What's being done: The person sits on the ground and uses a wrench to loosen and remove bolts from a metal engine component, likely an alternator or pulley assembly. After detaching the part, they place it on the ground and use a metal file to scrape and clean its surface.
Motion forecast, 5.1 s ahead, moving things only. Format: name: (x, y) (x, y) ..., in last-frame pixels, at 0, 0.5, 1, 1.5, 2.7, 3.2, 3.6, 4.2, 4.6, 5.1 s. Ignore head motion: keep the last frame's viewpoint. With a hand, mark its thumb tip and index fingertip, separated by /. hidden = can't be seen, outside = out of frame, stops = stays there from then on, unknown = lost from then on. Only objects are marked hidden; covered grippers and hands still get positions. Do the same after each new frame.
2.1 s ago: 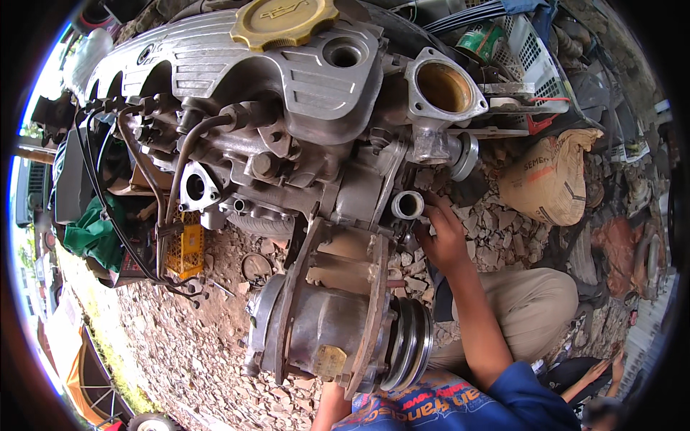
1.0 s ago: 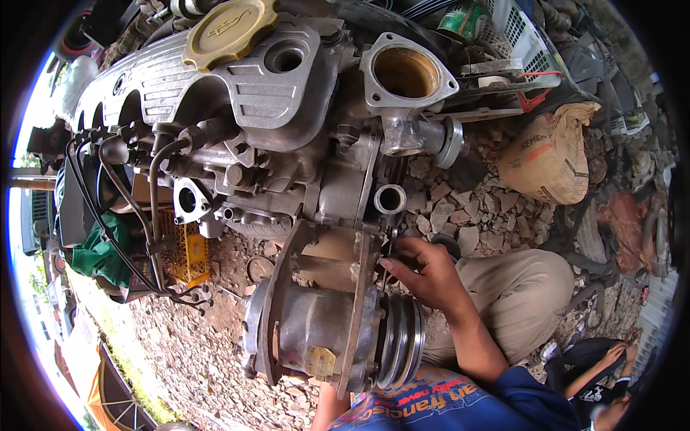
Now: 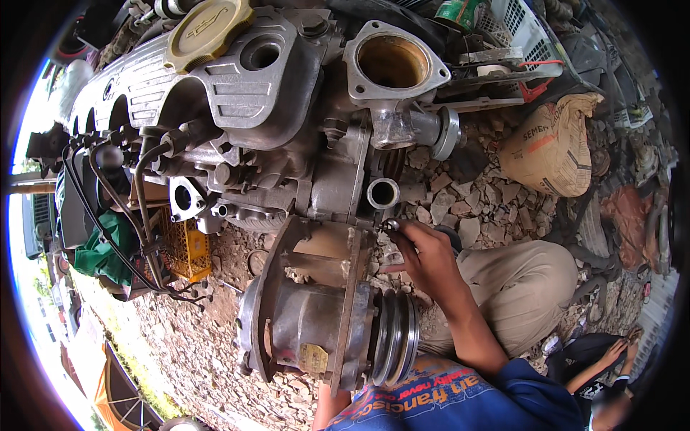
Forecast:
metal compressor with pulley and bracket: (321, 323) (339, 323) (375, 312) (371, 314) (346, 308) (336, 290) (337, 264) (307, 257) (301, 256) (311, 262)
steel combination wrench: (392, 230) (407, 238) hidden hidden (407, 200) (402, 187) (409, 168) (397, 177) (388, 196) (390, 197)
steel mounting bolt: (378, 226) (391, 235) hidden hidden (395, 219) (387, 203) (380, 200) (369, 196) (373, 202) (374, 194)
left hand: (316, 348)/(319, 322) (318, 347)/(322, 320) (331, 343)/(337, 315) (326, 355)/(332, 325) (311, 334)/(323, 296) (297, 338)/(304, 286) (295, 318)/(308, 265) (271, 316)/(275, 272) (264, 322)/(260, 276) (267, 322)/(273, 269)
right hand: (396, 243)/(393, 231) (398, 246)/(397, 230) (413, 231)/(407, 220) (402, 256)/(400, 248) (415, 191)/(436, 162) (415, 164)/(411, 159) (410, 150)/(409, 146) (402, 189)/(420, 156) (401, 201)/(392, 193) (410, 197)/(398, 188)

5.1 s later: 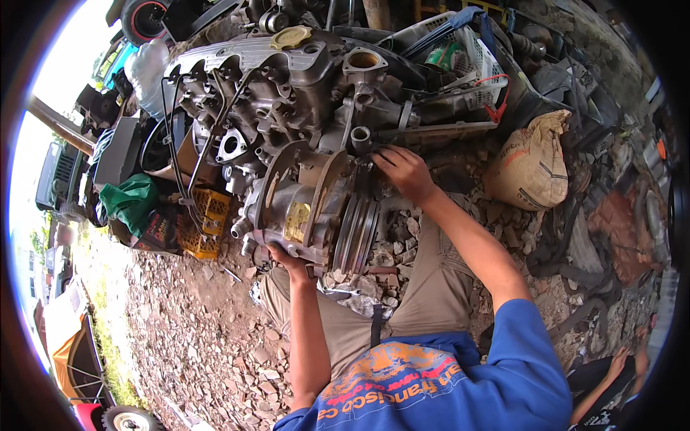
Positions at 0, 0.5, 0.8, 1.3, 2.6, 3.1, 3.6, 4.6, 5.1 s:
steel combination wrench: (372, 162) (369, 175) (363, 180) (361, 182) (366, 162) (367, 164) (370, 173) (389, 168) (364, 181)
left hand: (261, 242)/(278, 217) (258, 244)/(277, 217) (260, 240)/(274, 215) (257, 247)/(276, 218) (258, 240)/(271, 216) (255, 244)/(272, 215) (245, 235)/(262, 210) stops
right hand: (387, 165)/(377, 153) (367, 179)/(365, 179) (360, 178)/(361, 186) (358, 180)/(359, 186) (383, 171)/(373, 156) (381, 181)/(370, 163) (369, 188)/(369, 174) (387, 180)/(386, 170) (359, 182)/(357, 191)

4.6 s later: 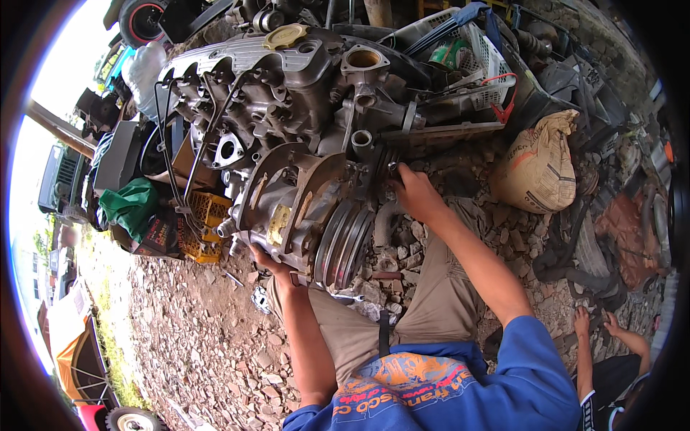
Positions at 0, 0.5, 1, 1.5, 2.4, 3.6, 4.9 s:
steel combination wrench: (394, 172) (368, 187) (378, 176) (369, 187) (385, 170) (374, 171) (385, 191)
right hand: (392, 185)/(391, 174) (362, 189)/(360, 198) (381, 186)/(376, 178) (365, 185)/(366, 198) (380, 183)/(376, 175) (388, 183)/(377, 169) (370, 161)/(375, 176)

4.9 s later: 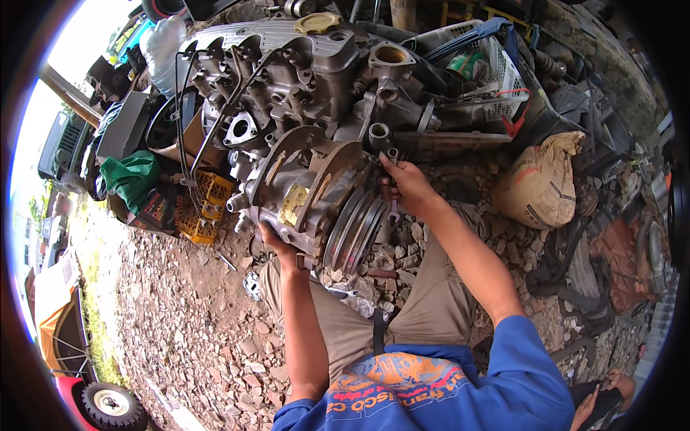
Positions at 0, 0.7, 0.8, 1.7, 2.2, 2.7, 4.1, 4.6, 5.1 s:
steel combination wrench: (394, 187) (396, 179) (394, 180) (391, 172) (395, 169) (395, 184) (402, 172) stops

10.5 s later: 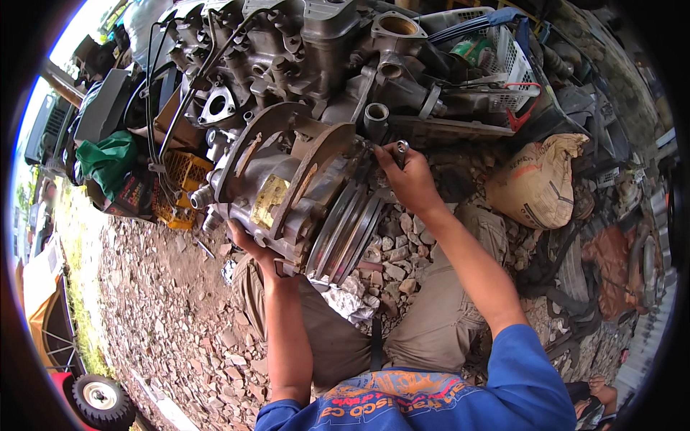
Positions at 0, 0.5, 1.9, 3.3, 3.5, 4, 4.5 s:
steel combination wrench: (400, 158) (406, 163) (380, 177) (376, 170) (387, 157) (388, 165) (387, 150)
right hand: (377, 151)/(378, 163) (378, 161)/(382, 164) (384, 158)/(370, 168) (377, 173)/(375, 169) (389, 161)/(387, 144) (383, 170)/(382, 154) (403, 156)/(389, 139)

